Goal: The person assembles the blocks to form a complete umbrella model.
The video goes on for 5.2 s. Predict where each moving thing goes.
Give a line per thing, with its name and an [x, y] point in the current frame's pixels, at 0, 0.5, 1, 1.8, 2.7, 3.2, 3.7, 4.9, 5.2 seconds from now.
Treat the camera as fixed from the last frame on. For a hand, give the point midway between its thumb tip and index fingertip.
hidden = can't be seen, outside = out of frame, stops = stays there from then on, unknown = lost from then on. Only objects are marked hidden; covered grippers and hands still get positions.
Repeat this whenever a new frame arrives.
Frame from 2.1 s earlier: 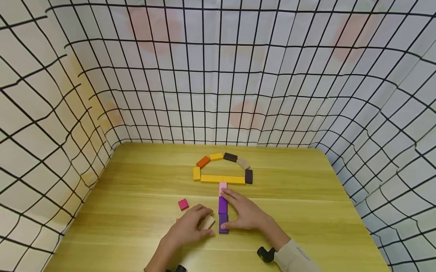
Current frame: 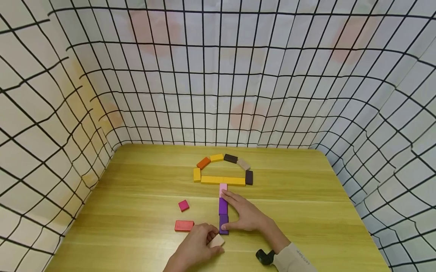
red rectangular block: [184, 226] [184, 226] [184, 226] [184, 226] [184, 226] [185, 225] [184, 225] [197, 237] [197, 237]
left hand: [224, 241] [225, 241] [225, 241] [224, 240] [221, 233] [196, 225] [192, 222] [204, 238] [208, 239]

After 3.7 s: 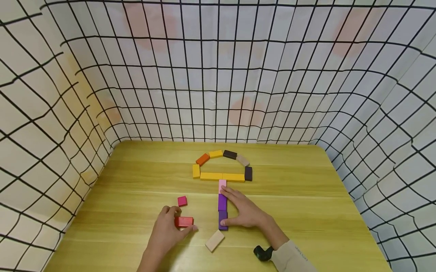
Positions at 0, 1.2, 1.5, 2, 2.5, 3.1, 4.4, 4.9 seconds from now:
red rectangular block: [184, 222] [197, 234] stops
small magenta square block: [182, 201] [182, 201] [182, 201] [182, 201] [182, 201] [181, 200] [194, 210] [195, 216]
left hand: [192, 219] [204, 234] [207, 235] [208, 235] [208, 235] [196, 210] [198, 210] [199, 217]

